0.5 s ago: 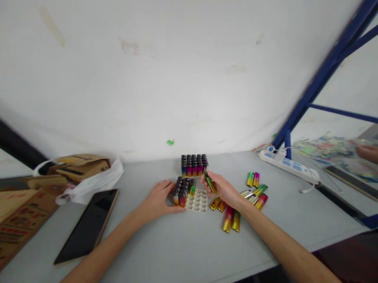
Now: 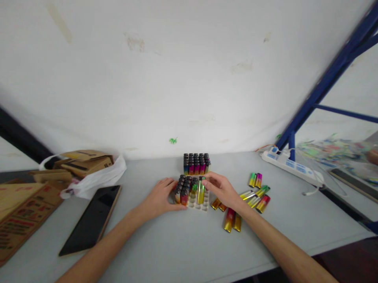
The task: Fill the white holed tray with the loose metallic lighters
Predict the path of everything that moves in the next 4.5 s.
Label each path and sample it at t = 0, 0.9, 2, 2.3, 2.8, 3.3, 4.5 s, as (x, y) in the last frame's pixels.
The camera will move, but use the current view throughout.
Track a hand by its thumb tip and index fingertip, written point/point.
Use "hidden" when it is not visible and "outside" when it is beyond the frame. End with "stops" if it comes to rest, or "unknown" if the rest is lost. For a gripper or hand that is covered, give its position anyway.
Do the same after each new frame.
green and gold lighter: (201, 192) (194, 189) stops
green and gold lighter: (252, 180) hidden (214, 177) (214, 179) (213, 180) (213, 179) (196, 194)
right hand: (201, 182)/(202, 185) (237, 167)/(239, 168) (212, 170)/(213, 182) (213, 177)/(215, 184) (211, 176)/(213, 185) (211, 169)/(209, 181) (193, 199)/(196, 196)

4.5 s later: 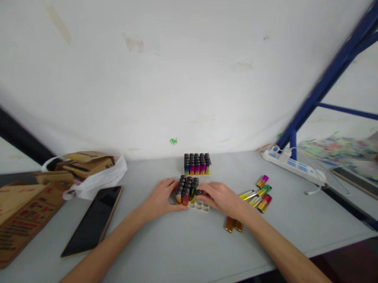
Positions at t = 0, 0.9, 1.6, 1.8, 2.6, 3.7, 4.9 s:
magenta and gold lighter: (262, 181) (258, 177) (213, 172) (212, 175) (212, 180) (215, 179) (206, 184)
right hand: (194, 198)/(197, 196) (253, 173)/(258, 171) (209, 174)/(212, 180) (207, 174)/(213, 183) (211, 171)/(205, 181) (213, 178)/(216, 185) (205, 181)/(204, 188)

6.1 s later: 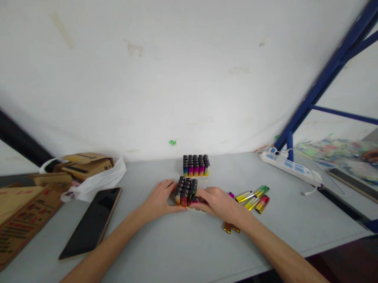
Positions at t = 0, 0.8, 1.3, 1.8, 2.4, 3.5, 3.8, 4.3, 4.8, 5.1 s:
silver and gold lighter: (217, 203) (217, 203) (214, 196) stops
magenta and gold lighter: (231, 195) (231, 195) (221, 198) (217, 199) stops
silver and gold lighter: (244, 197) (244, 197) (227, 193) (223, 186) (209, 175) (211, 177) (210, 177) (205, 174) (200, 187) (201, 186)
silver and gold lighter: (252, 203) (251, 204) (234, 201) (234, 205) stops
red and gold lighter: (262, 204) (259, 207) (240, 200) (246, 191) stops
right hand: (189, 207)/(193, 201) (255, 199)/(247, 186) (231, 191)/(226, 184) (219, 185)/(220, 176) (208, 170)/(201, 170) (210, 177)/(214, 184) (209, 178)/(213, 185) (203, 175)/(201, 178) (200, 185)/(199, 183) (211, 178)/(209, 177)

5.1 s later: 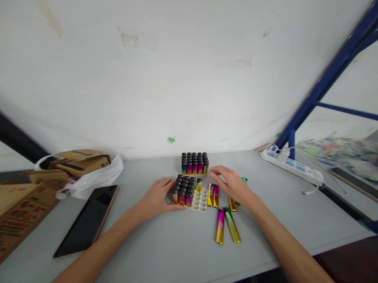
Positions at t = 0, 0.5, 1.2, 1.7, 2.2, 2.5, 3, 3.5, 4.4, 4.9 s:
magenta and gold lighter: (216, 196) (216, 192) (221, 186) (220, 176) (217, 179) (218, 176) (217, 176) (217, 179) (215, 178) (205, 185)
right hand: (211, 176)/(208, 176) (212, 206)/(212, 187) (212, 181)/(212, 181) (210, 173)/(211, 180) (213, 171)/(202, 173) (214, 169)/(205, 176) (217, 167)/(215, 181) (215, 177)/(218, 183) (212, 169)/(208, 180) (204, 182)/(204, 180)

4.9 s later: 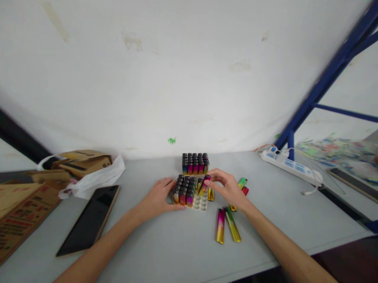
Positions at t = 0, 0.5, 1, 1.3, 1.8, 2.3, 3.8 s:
silver and gold lighter: (211, 194) (211, 194) (211, 194) (211, 194) (216, 182) (218, 178) (215, 181)
right hand: (204, 182)/(204, 180) (200, 192)/(199, 189) (197, 192)/(204, 193) (210, 179)/(211, 179) (215, 181)/(212, 175) (214, 167)/(209, 175) (210, 173)/(210, 183)

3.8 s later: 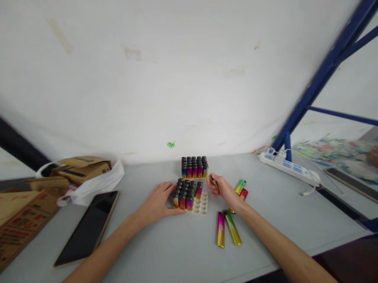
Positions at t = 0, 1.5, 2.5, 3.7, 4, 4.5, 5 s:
silver and gold lighter: (214, 184) (199, 196) stops
green and gold lighter: (240, 187) (240, 187) (226, 182) (214, 186) (217, 189) stops
right hand: (209, 176)/(210, 186) (198, 199)/(208, 202) (219, 167)/(218, 175) (207, 178)/(213, 191) (209, 184)/(218, 196) (208, 189)/(213, 195) (207, 188)/(214, 195)

